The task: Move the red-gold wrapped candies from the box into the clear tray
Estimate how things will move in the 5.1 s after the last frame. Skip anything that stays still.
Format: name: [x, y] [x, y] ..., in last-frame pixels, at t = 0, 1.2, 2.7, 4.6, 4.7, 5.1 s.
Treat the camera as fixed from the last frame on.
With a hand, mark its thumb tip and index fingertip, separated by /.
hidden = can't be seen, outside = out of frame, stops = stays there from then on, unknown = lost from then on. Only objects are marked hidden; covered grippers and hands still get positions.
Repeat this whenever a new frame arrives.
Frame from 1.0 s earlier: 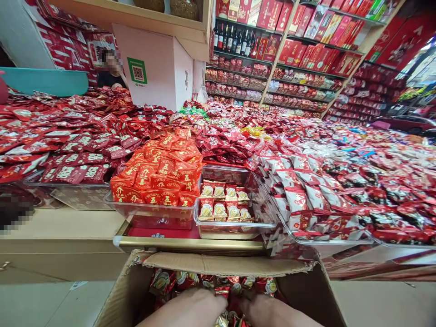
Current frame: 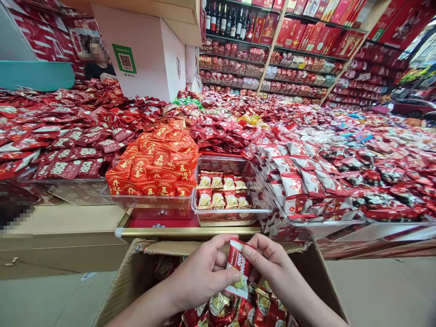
red-and-white candy packet: [238, 269] [241, 252] [243, 183] [247, 195] [247, 196] [249, 198]
left hand: [240, 277]/[239, 240] [244, 253]/[237, 229] [243, 183]/[240, 174] [247, 193]/[244, 191] [247, 195]/[246, 192] [246, 261]/[256, 263]
right hand: [244, 245]/[249, 259] [249, 252]/[247, 240] unknown

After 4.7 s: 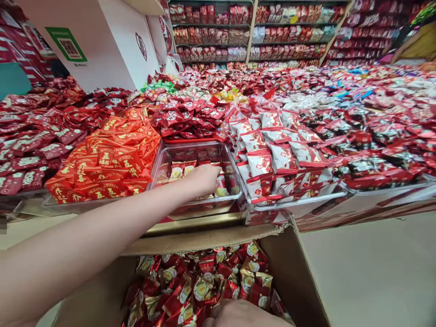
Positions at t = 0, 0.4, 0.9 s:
left hand: [220, 184]/[219, 180] [184, 270]/[199, 269] [246, 250]/[244, 243]
right hand: outside [280, 295]/[267, 301] [268, 298]/[252, 285]

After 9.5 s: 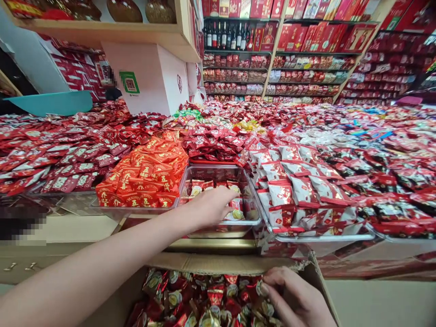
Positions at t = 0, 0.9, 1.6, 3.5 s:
red-gold wrapped candy: hidden hidden [222, 312] [218, 282]

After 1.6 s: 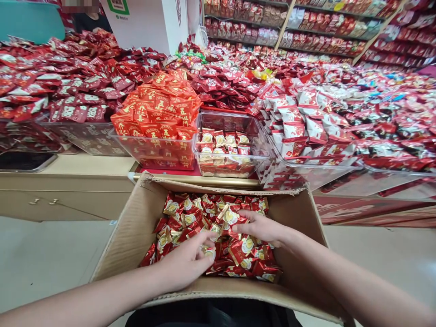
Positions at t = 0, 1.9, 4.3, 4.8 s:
red-gold wrapped candy: [228, 216] [226, 189] [214, 141] [214, 141]
right hand: [232, 228]/[228, 219] [233, 164]/[229, 171] unknown

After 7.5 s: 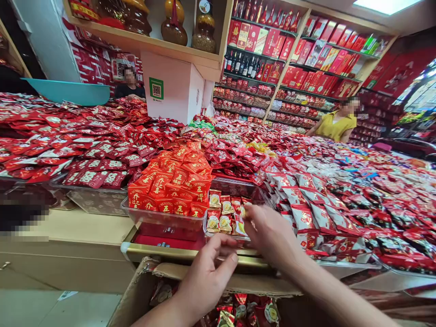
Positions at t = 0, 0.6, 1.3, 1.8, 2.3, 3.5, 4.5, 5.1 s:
red-gold wrapped candy: [243, 213] [232, 204] [237, 203] stops
red-gold wrapped candy: hidden hidden hidden hidden hidden [237, 275] [247, 204] [251, 204]
red-gold wrapped candy: hidden hidden hidden hidden hidden hidden [223, 274] [232, 265]
left hand: [236, 255]/[238, 247] [239, 294]/[248, 292] [239, 292]/[246, 291] [239, 285]/[246, 287] [246, 283]/[254, 274] [242, 264]/[237, 239] [240, 272]/[243, 269] [241, 268]/[239, 237]
right hand: [248, 220]/[246, 223] [238, 205]/[237, 206] [243, 201]/[240, 201] unknown

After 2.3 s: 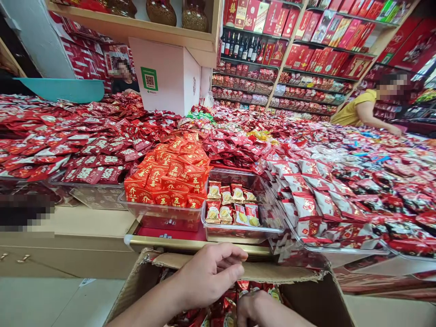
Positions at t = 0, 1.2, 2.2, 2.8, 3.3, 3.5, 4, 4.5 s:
red-gold wrapped candy: hidden [233, 263] [246, 193] [251, 193] [251, 193] [251, 193] [251, 193] hidden
red-gold wrapped candy: hidden hidden [220, 262] [229, 254] [245, 257] [244, 257] [241, 249] [228, 189]
left hand: [242, 270]/[251, 261] [239, 253]/[234, 228] [237, 260]/[240, 256] [236, 256]/[235, 226] [242, 244]/[245, 232] [243, 244]/[239, 230] [226, 227]/[234, 231] [236, 246]/[243, 261]

